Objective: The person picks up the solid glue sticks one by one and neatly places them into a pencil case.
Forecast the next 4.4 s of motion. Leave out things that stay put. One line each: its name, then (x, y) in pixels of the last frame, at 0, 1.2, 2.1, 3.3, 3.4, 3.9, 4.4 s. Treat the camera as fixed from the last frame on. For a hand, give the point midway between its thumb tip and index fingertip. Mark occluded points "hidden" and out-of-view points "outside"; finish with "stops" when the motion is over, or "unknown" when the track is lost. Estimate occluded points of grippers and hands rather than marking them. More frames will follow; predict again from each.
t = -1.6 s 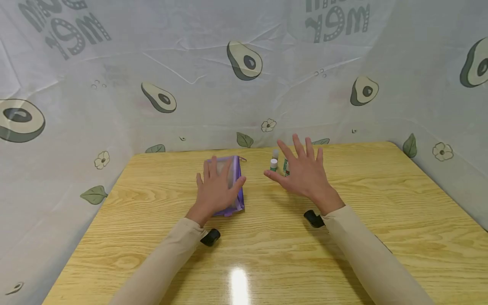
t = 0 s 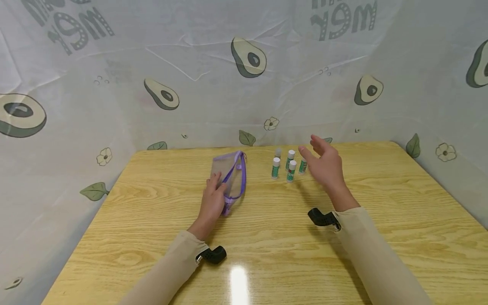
green glue stick with white cap: (303, 165) (303, 163) (307, 154) (278, 131) (275, 131) (266, 137) (259, 142)
right hand: (311, 141) (308, 159) (311, 150) (281, 127) (279, 128) (269, 132) (262, 138)

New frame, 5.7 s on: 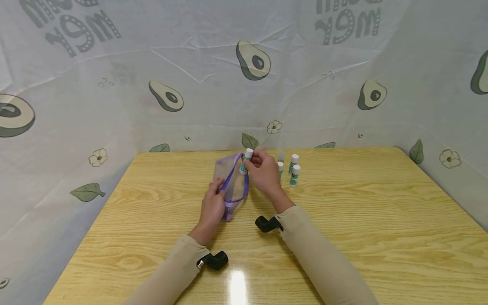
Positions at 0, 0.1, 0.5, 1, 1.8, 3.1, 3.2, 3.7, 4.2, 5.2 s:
green glue stick with white cap: (246, 161) (247, 162) (247, 169) (247, 175) (243, 174) (244, 175) (243, 176) (240, 179) stops
right hand: (251, 157) (250, 159) (253, 165) (254, 169) (252, 170) (255, 167) (253, 167) (253, 165) (254, 157) (273, 142)

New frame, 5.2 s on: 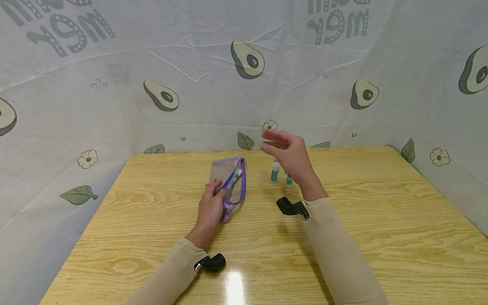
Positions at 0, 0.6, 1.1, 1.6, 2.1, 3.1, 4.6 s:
green glue stick with white cap: (289, 180) (289, 180) (289, 180) (289, 180) (289, 180) (289, 180) (287, 169)
right hand: (268, 139) (292, 132) (303, 133) (304, 141) (304, 147) (302, 150) (291, 169)

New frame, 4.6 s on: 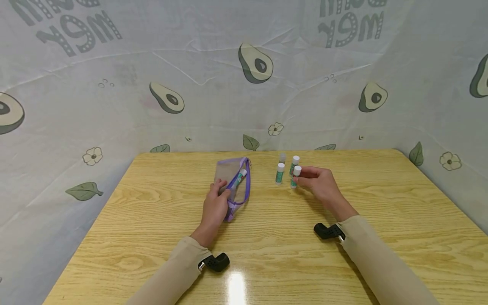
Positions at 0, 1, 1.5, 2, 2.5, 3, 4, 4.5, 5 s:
green glue stick with white cap: (296, 176) (294, 155) (284, 143) (273, 140) (259, 142) (255, 147) (247, 157) (245, 160) (247, 162)
right hand: (299, 174) (298, 152) (288, 139) (278, 135) (265, 136) (259, 141) (251, 152) (249, 155) (251, 157)

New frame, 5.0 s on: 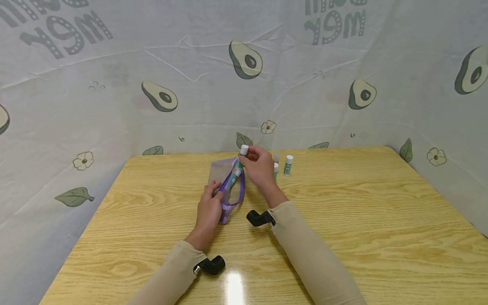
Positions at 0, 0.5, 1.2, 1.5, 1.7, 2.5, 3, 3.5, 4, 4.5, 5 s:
green glue stick with white cap: (241, 158) (240, 168) (238, 174) (238, 175) (238, 176) (237, 176) (236, 176) (227, 178) stops
right hand: (245, 154) (246, 163) (243, 170) (243, 171) (243, 172) (242, 173) (241, 174) (241, 173) (241, 172) (242, 161) (240, 149)

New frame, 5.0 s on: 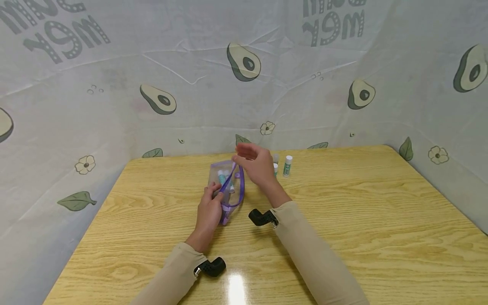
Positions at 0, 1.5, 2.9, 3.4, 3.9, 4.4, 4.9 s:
green glue stick with white cap: (287, 166) (287, 166) (287, 166) (287, 165) (287, 164) (286, 160) (287, 153)
right hand: (240, 151) (295, 131) (291, 154) (291, 159) (290, 161) (290, 156) (290, 148)

